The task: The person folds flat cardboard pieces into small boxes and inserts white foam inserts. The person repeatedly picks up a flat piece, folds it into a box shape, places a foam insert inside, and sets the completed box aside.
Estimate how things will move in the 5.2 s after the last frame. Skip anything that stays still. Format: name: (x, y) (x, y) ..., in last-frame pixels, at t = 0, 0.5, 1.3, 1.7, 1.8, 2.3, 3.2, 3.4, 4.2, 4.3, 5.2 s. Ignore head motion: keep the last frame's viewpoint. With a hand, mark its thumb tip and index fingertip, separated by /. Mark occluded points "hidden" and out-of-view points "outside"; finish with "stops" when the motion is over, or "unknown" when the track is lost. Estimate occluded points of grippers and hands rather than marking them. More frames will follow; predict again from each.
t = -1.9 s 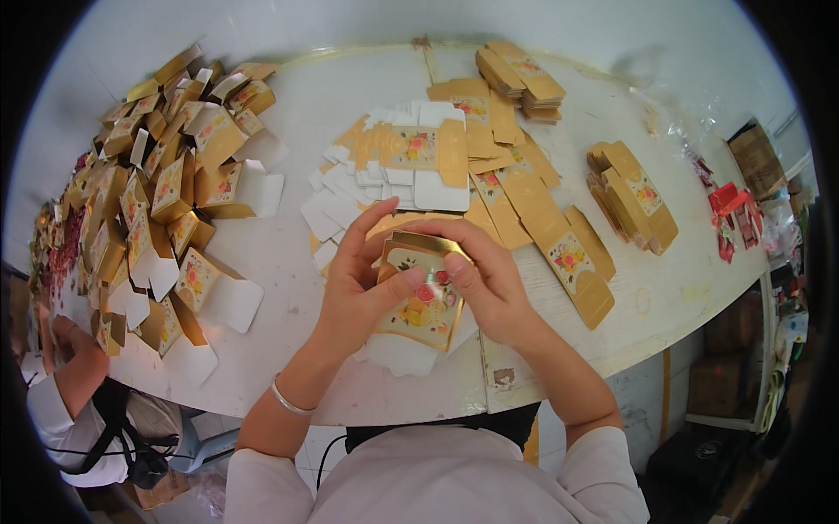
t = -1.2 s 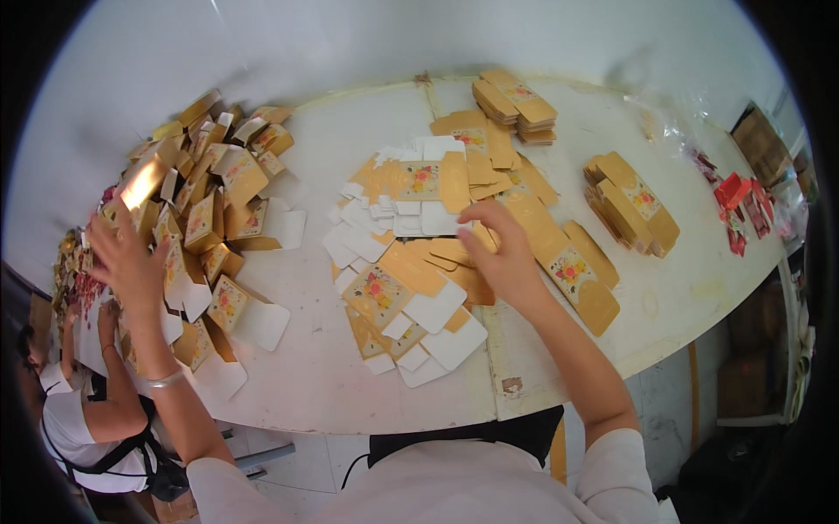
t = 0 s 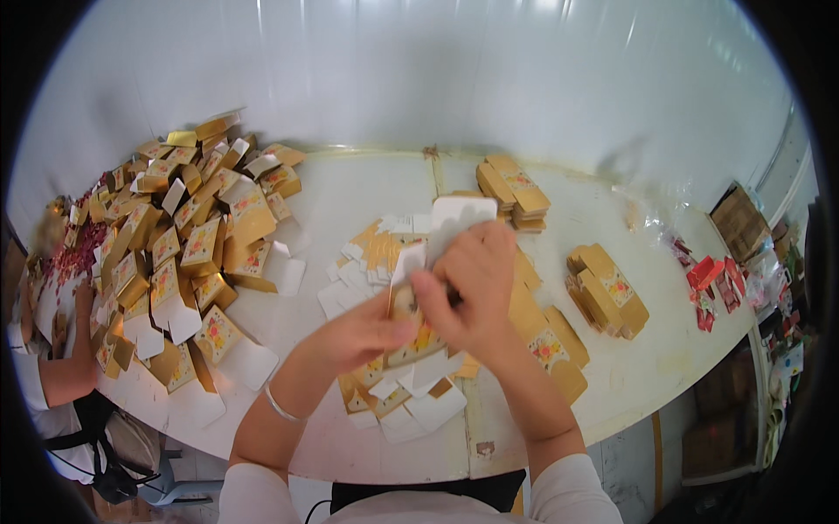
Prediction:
gold floral cardboard box: (426, 308) (420, 289) (402, 292) (399, 295) (400, 296) (394, 293) hidden hidden hidden hidden hidden
gold floral cardboard box: hidden hidden hidden hidden hidden hidden (426, 261) (430, 249) (424, 267) (423, 273) (421, 288)
left hand: (412, 325)/(429, 276) (419, 296)/(364, 212) (401, 284)/(379, 213) (401, 284)/(383, 216) (402, 282)/(385, 218) (379, 288)/(382, 247) (425, 263)/(416, 222) (417, 246)/(389, 208) (426, 286)/(387, 210) (422, 284)/(406, 239) (434, 300)/(386, 198)
right hand: (417, 269)/(449, 288) (460, 220)/(423, 219) (434, 257)/(399, 242) (425, 264)/(402, 242) (424, 264)/(403, 240) (447, 257)/(437, 258) (421, 235)/(434, 239) (436, 203)/(451, 217) (477, 216)/(438, 211) (473, 220)/(438, 209) (445, 253)/(427, 231)

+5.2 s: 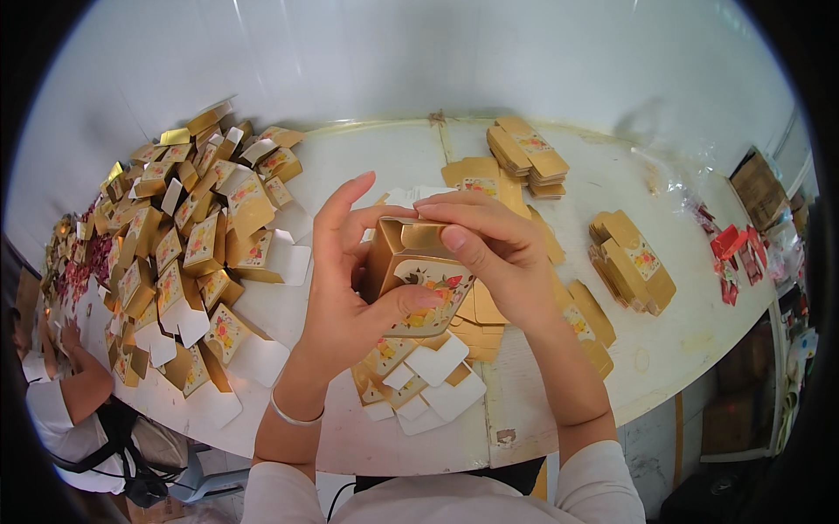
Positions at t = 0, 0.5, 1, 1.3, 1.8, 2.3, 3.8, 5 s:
gold floral cardboard box: (422, 282) (403, 283) (90, 186) hidden hidden hidden hidden hidden
gold floral cardboard box: hidden hidden (426, 232) (415, 238) (399, 282) (391, 251) (365, 258) hidden
left hand: (439, 294)/(373, 180) (397, 261)/(377, 233) (146, 212)/(121, 175) (337, 250)/(326, 209) (392, 269)/(391, 215) (398, 246)/(340, 179) (369, 225)/(345, 172) (437, 245)/(389, 208)
right hand: (448, 237)/(425, 213) (424, 269)/(403, 233) (432, 211)/(441, 197) (406, 212)/(423, 209) (373, 229)/(394, 214) (412, 182)/(391, 158) (384, 223)/(362, 209) (434, 182)/(439, 187)

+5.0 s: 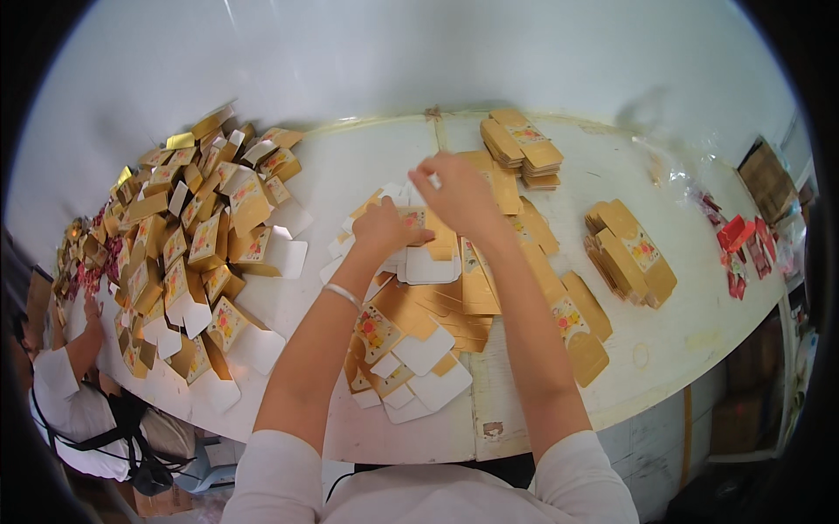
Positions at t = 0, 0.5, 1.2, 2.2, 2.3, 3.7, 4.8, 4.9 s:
gold floral cardboard box: (417, 229) (391, 216) (393, 239) (391, 236) (391, 236) (147, 210) stops
gold floral cardboard box: hidden hidden hidden hidden hidden (407, 221) (368, 220) (360, 217)
left hand: (431, 238)/(385, 204) (393, 212)/(350, 167) (372, 226)/(331, 160) (369, 227)/(327, 161) (369, 229)/(329, 161) (302, 235)/(290, 206) (363, 214)/(313, 155) (354, 212)/(291, 161)
right hand: (419, 176)/(427, 181) (395, 179)/(413, 191) (425, 134)/(409, 134) (385, 163)/(356, 174) (382, 164)/(355, 173) (405, 183)/(419, 179) (416, 131)/(395, 129) (392, 140)/(368, 144)

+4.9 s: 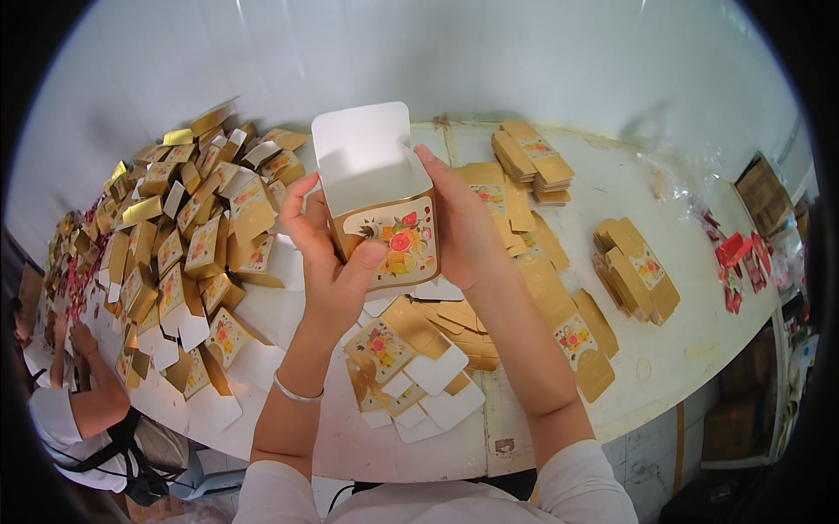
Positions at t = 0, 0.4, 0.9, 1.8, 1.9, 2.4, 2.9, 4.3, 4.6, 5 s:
gold floral cardboard box: (385, 236) (377, 251) (377, 252) (103, 221) hidden hidden hidden hidden hidden hidden
gold floral cardboard box: hidden hidden hidden (415, 242) (416, 237) (430, 237) (415, 258) (393, 247) (382, 257) (380, 263)
left hand: (383, 232)/(309, 169) (363, 224)/(342, 200) (376, 233)/(327, 168) (183, 215)/(150, 179) (265, 234)/(238, 187) (411, 228)/(364, 169) (411, 244)/(396, 200) (388, 247)/(331, 175) (367, 231)/(341, 188) (372, 246)/(344, 166)
right hand: (423, 154)/(392, 155) (409, 196)/(384, 168) (395, 188)/(370, 177) (431, 175)/(435, 174) (410, 205)/(422, 196) (439, 182)/(448, 197) (516, 132)/(498, 130) (430, 158)/(395, 158) (410, 203)/(374, 176) (398, 194)/(369, 194)

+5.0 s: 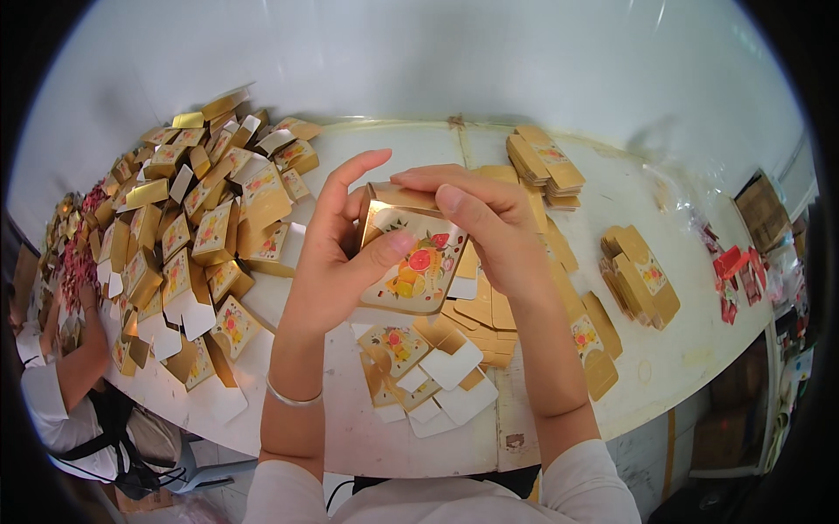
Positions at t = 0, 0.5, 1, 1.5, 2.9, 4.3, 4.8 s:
gold floral cardboard box: (412, 254) (388, 251) (171, 159) (150, 196) stops
gold floral cardboard box: hidden hidden (443, 238) (437, 253) (440, 282) (411, 249) (408, 239)
left hand: (412, 236)/(386, 155) (378, 205)/(371, 169) (205, 187)/(169, 154) (418, 229)/(405, 194) (414, 264)/(472, 246) (387, 225)/(373, 200) (415, 237)/(383, 185)
right hand: (444, 186)/(411, 184) (416, 224)/(392, 188) (469, 165)/(470, 159) (431, 213)/(444, 215) (470, 144)/(474, 183) (434, 184)/(412, 161) (461, 177)/(436, 158)

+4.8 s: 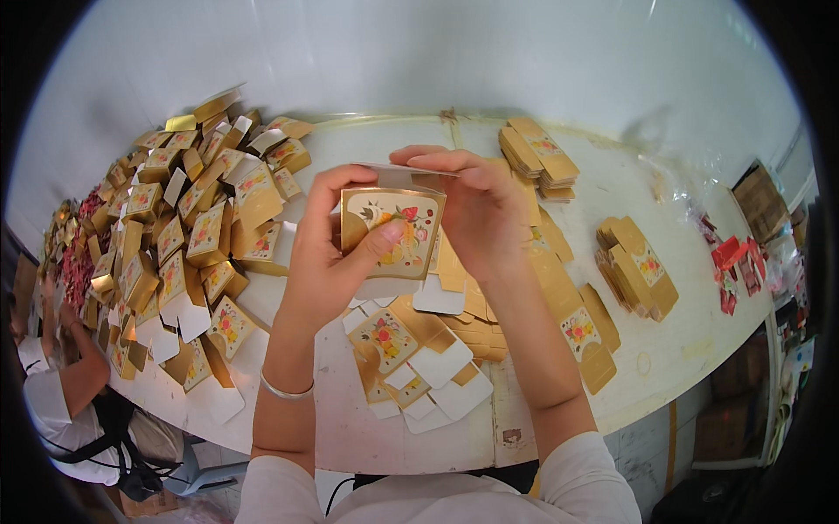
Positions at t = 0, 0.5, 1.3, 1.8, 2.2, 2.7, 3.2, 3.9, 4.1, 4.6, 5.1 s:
gold floral cardboard box: (392, 233) (400, 239) (222, 172) hidden hidden hidden hidden hidden hidden hidden hidden
gold floral cardboard box: hidden hidden (442, 255) (417, 247) (415, 258) (417, 268) (422, 260) (415, 217) (417, 223) (412, 236) (386, 256)
left hand: (401, 231)/(368, 180) (412, 238)/(355, 156) (225, 212)/(187, 177) (324, 237)/(312, 196) (404, 228)/(392, 194) (422, 298)/(404, 242) (423, 295)/(395, 242) (417, 239)/(406, 220) (360, 228)/(402, 196) (411, 240)/(365, 157) (383, 231)/(370, 195)
right hand: (446, 169)/(420, 150) (417, 177)/(398, 166) (478, 142)/(463, 125) (401, 217)/(420, 219) (401, 215)/(415, 225) (403, 222)/(416, 225) (422, 207)/(440, 207) (418, 159)/(423, 187) (414, 164)/(436, 195) (483, 138)/(454, 127) (411, 206)/(385, 169)

